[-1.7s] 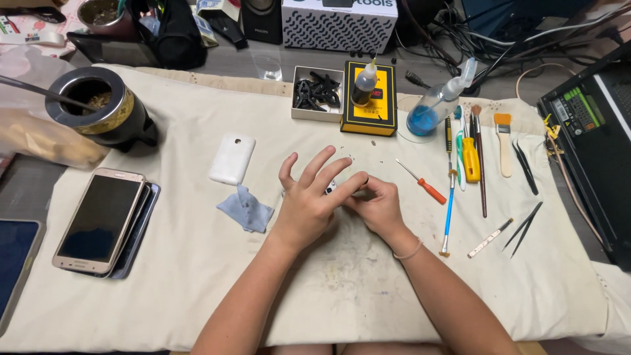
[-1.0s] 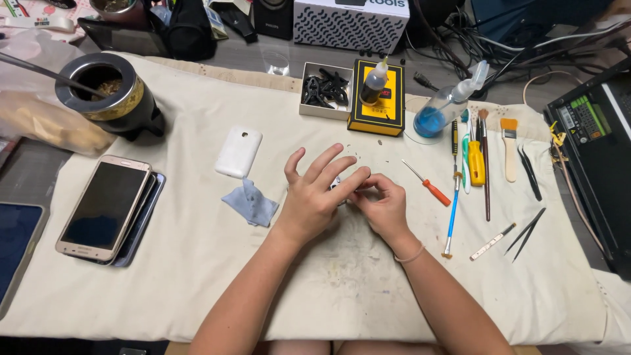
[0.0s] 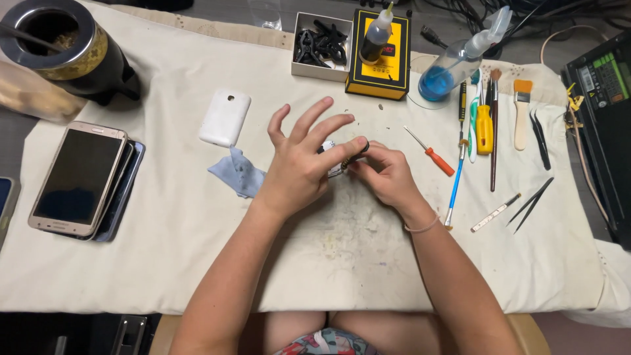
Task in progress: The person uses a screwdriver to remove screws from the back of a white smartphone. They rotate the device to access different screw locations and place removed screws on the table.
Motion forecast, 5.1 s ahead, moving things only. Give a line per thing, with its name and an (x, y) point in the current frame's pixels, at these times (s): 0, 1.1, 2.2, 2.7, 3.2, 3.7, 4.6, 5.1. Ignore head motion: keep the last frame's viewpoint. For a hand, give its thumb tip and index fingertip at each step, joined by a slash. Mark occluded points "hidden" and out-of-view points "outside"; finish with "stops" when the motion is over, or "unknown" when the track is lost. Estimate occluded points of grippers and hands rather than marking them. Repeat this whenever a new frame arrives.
black and yellow precision screwdriver: (355, 154) (402, 121) (397, 140) (392, 145) (395, 142) (395, 140) (376, 146) (374, 146)
left hand: (338, 143)/(363, 143) (344, 169)/(323, 127) (347, 152)/(343, 136) (341, 148)/(343, 145) (347, 152)/(341, 154) (311, 189)/(308, 142) (330, 192)/(309, 144) (330, 192)/(309, 144)
right hand: (348, 164)/(345, 155) (385, 123)/(384, 115) (372, 143)/(378, 135) (363, 147)/(369, 139) (361, 147)/(369, 143) (366, 144)/(369, 144) (350, 154)/(353, 153) (348, 154)/(352, 154)

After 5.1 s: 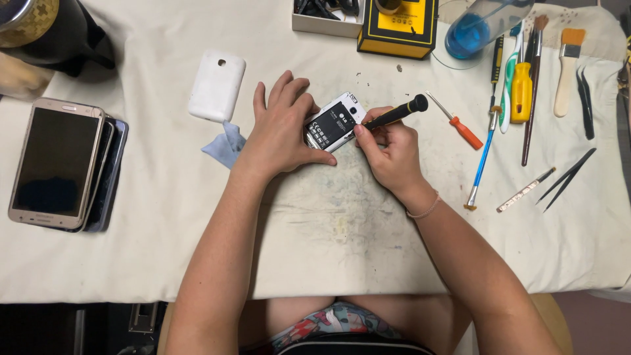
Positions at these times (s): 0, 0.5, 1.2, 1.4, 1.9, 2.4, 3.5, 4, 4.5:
black and yellow precision screwdriver: (390, 116) (388, 120) (392, 113) (391, 113) (395, 109) (415, 106) (419, 111) stops
left hand: (339, 170)/(314, 115) (339, 169)/(314, 114) (338, 169)/(315, 114) (340, 169)/(315, 115) (340, 170)/(315, 114) (360, 137)/(357, 124) (354, 122)/(355, 119) stops
right hand: (361, 126)/(365, 126) (359, 129)/(362, 127) (361, 126)/(358, 126) (361, 127)/(359, 125) (363, 123)/(362, 122) (387, 108)/(386, 106) (392, 112)/(392, 108) (385, 116)/(388, 111) (389, 112)/(390, 109)

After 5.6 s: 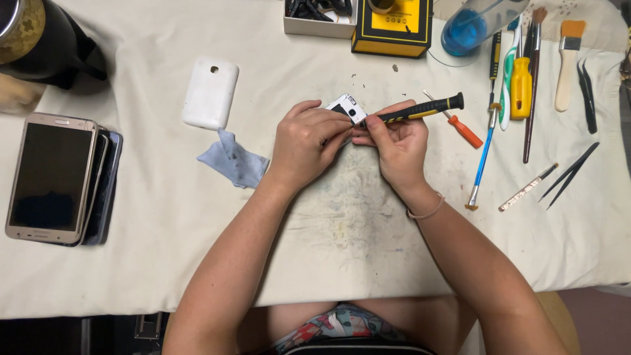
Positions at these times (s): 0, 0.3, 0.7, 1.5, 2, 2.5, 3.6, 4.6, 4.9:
white smartphone with exposed battery: (336, 124) (337, 127) (338, 127) (337, 127) hidden hidden (330, 137) (340, 137) (339, 132)
black and yellow precision screwdriver: (413, 111) (420, 111) (404, 116) (392, 116) (366, 124) (380, 132) (354, 124) (364, 134) (357, 129)
left hand: (350, 129)/(354, 126) (345, 124)/(338, 98) (327, 115)/(325, 109) (326, 115)/(325, 110) (367, 131)/(380, 115) (361, 135)/(393, 120) (353, 118)/(374, 99) (355, 133)/(377, 121) (341, 130)/(372, 116)
right hand: (372, 117)/(377, 117) (384, 114)/(388, 117) (362, 125)/(366, 126) (355, 127)/(361, 127) (352, 133)/(356, 138) (354, 129)/(365, 106) (343, 132)/(353, 113) (343, 139)/(351, 127) (347, 141)/(346, 128)

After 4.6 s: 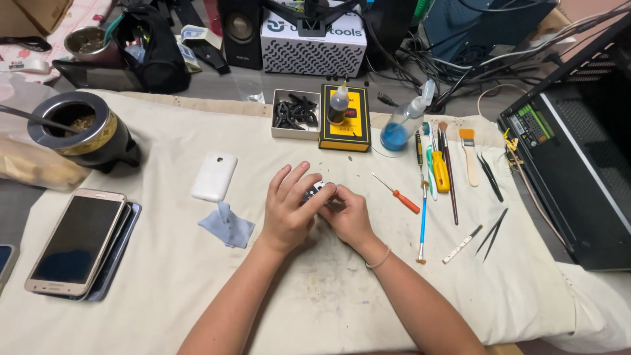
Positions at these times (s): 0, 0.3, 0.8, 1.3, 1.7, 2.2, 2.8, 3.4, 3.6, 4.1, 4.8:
white smartphone with exposed battery: (310, 198) (309, 195) (311, 195) (304, 195) (307, 206) (306, 195) (313, 198) (313, 202) (316, 200) (315, 198) (317, 210)
black and yellow precision screwdriver: (329, 199) (324, 196) (330, 197) (324, 197) (316, 192) (328, 198) (364, 175) (366, 172) (368, 172) (364, 180) (420, 176)
left hand: (319, 195)/(334, 186) (310, 193)/(330, 183) (323, 188)/(339, 182) (315, 190)/(329, 182) (300, 184)/(319, 175) (319, 191)/(336, 184) (315, 219)/(299, 190) (311, 221)/(301, 194) (317, 218)/(304, 190) (321, 214)/(305, 187) (310, 233)/(315, 193)
right hand: (316, 206)/(322, 198) (319, 208)/(318, 198) (317, 199)/(326, 197) (310, 203)/(314, 189) (315, 203)/(310, 193) (315, 209)/(319, 200) (346, 171)/(350, 163) (348, 171)/(351, 165) (350, 170)/(353, 165) (346, 180)/(348, 178) (411, 168)/(409, 167)

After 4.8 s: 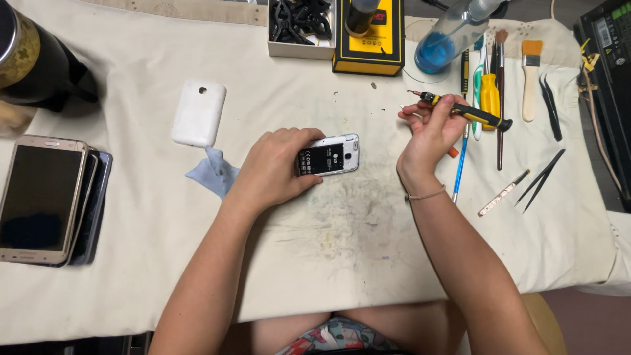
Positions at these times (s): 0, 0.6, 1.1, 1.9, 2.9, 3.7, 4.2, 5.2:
white smartphone with exposed battery: (326, 156) (337, 196) (342, 163) (335, 148) (335, 148) (335, 148) (334, 147) (311, 137)
black and yellow precision screwdriver: (460, 109) (445, 111) (443, 109) (385, 124) (384, 126) (386, 127) (391, 125) (378, 135)
left hand: (318, 183)/(324, 134) (320, 224)/(332, 177) (334, 191)/(322, 146) (332, 148)/(330, 128) (324, 142)/(326, 137) (326, 148)/(328, 146) (337, 161)/(333, 122) (304, 166)/(311, 133)
right hand: (451, 98)/(447, 97) (432, 100)/(431, 98) (427, 99)/(427, 96) (359, 127)/(366, 123) (357, 128)/(365, 124) (354, 134)/(366, 130) (361, 128)/(367, 129) (351, 140)/(349, 143)

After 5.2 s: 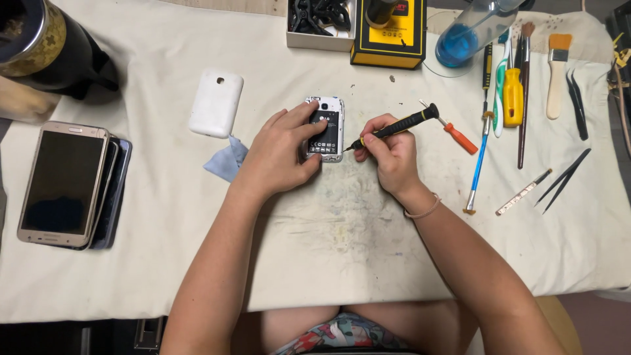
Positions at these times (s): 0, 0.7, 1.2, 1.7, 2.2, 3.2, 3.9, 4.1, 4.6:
black and yellow precision screwdriver: (393, 128) (384, 132) (382, 135) (363, 132) (357, 131) (361, 137) stops
left hand: (317, 158)/(325, 125) (319, 158)/(326, 122) (319, 158)/(327, 122) (320, 159)/(328, 117) (358, 136)/(371, 120) (338, 136)/(384, 130) (351, 134)/(379, 129) (321, 130)/(369, 123) (320, 130)/(369, 123)
right hand: (365, 133)/(363, 136) (356, 140)/(355, 144) (355, 142)/(354, 146) (341, 144)/(342, 145) (346, 151)/(346, 145) (339, 150)/(353, 141) (338, 150)/(353, 137) (351, 150)/(345, 144) (331, 148)/(357, 144)

